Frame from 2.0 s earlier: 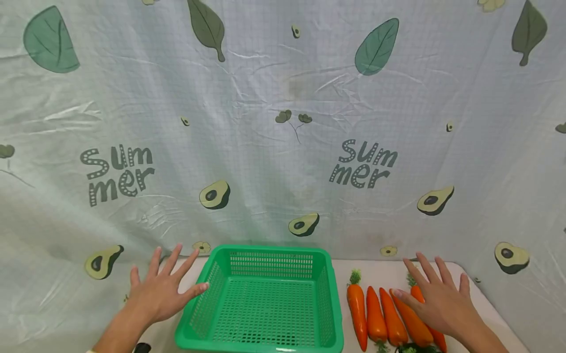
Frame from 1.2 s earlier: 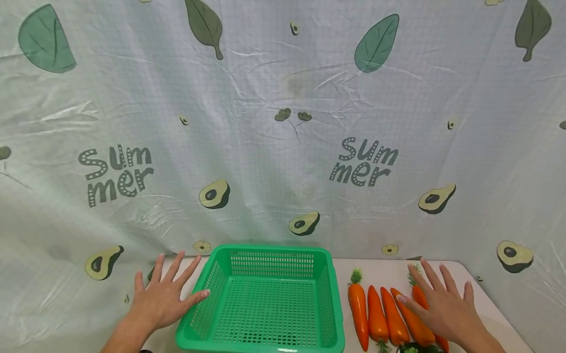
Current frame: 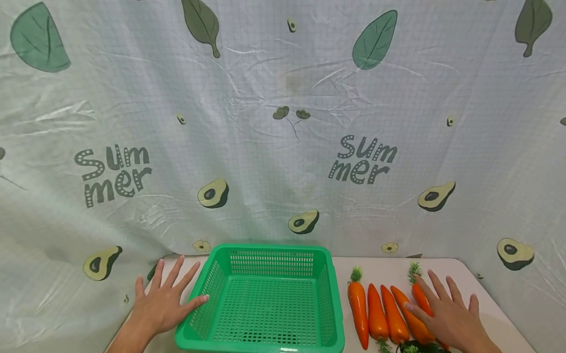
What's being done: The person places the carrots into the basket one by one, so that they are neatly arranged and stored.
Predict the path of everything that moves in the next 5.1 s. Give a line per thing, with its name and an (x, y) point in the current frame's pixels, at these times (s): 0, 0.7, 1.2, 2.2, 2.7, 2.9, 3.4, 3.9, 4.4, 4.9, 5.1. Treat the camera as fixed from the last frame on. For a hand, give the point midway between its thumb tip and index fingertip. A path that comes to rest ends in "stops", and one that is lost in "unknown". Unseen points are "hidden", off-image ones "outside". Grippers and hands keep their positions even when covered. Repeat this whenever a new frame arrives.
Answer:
right hand: (407, 294) (414, 299) (419, 302) (426, 310) (425, 311) (424, 311) (427, 314) (430, 314) (434, 316) (435, 310) (434, 308)

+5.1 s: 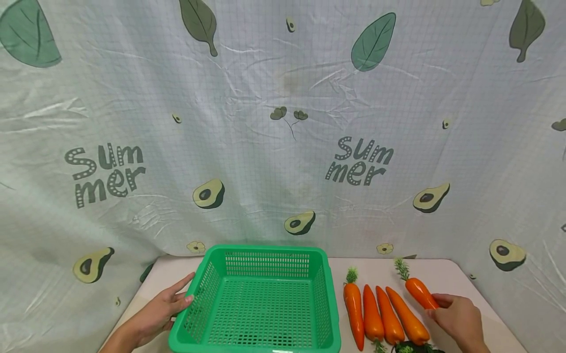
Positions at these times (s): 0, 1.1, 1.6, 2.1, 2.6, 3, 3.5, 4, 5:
orange carrot with green top: (425, 298) (415, 290) (412, 286) (404, 283) (398, 282) (394, 280) (388, 279) (382, 276) (368, 274)
right hand: (428, 309) (417, 298) (412, 292) (403, 289) (398, 289) (395, 286) (389, 284) (382, 282) (368, 279)

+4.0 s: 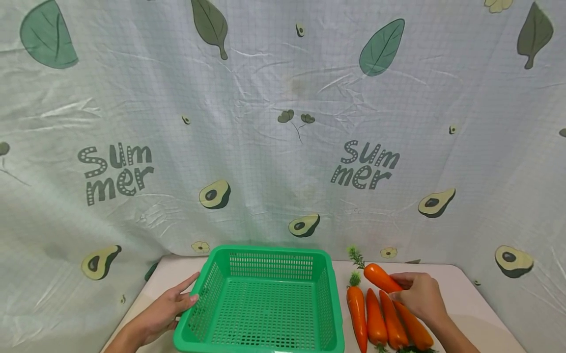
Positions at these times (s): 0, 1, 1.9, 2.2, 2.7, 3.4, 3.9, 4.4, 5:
orange carrot with green top: (386, 280) (372, 278) (361, 275) (356, 273) (347, 273) (330, 273) (318, 272) (309, 272) (302, 269)
right hand: (386, 287) (372, 283) (360, 280) (355, 279) (345, 278) (328, 277) (318, 278) (310, 275) (301, 272)

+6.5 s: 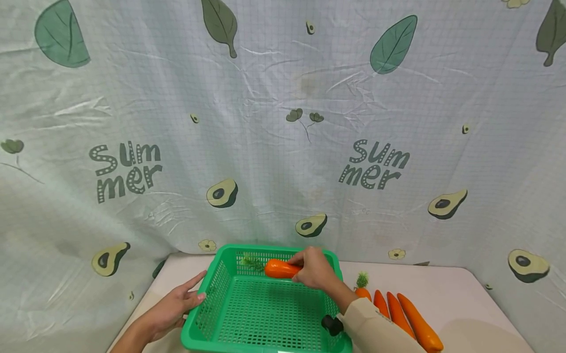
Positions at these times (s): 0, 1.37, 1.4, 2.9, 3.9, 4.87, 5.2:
orange carrot with green top: (287, 270) (281, 270) (281, 270) (277, 275) (277, 279) stops
right hand: (285, 273) (280, 273) (280, 273) (277, 276) (276, 281) (276, 281) (277, 275)

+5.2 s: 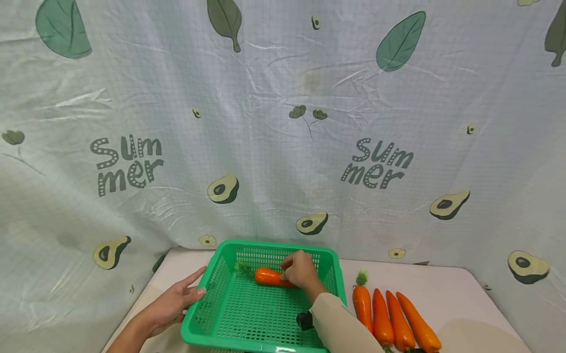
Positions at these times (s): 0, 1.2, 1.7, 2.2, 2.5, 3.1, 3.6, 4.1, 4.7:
right hand: (276, 272) (277, 254) (281, 251) (288, 248) (292, 248) (301, 245) (309, 246) (317, 247) (325, 250)

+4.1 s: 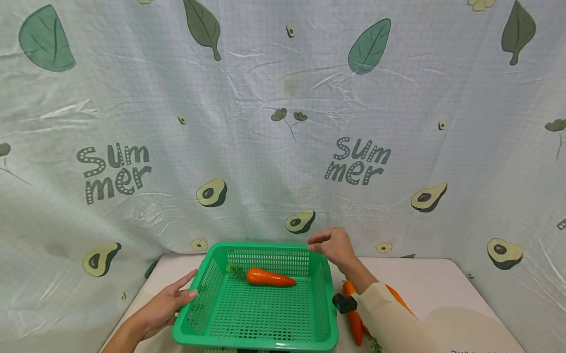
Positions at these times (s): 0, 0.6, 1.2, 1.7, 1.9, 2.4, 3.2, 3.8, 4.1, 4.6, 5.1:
right hand: (305, 245) (313, 247) (321, 252) (331, 254) (335, 256) (345, 259) (367, 272) (379, 283) (386, 290) (399, 303) (402, 319)

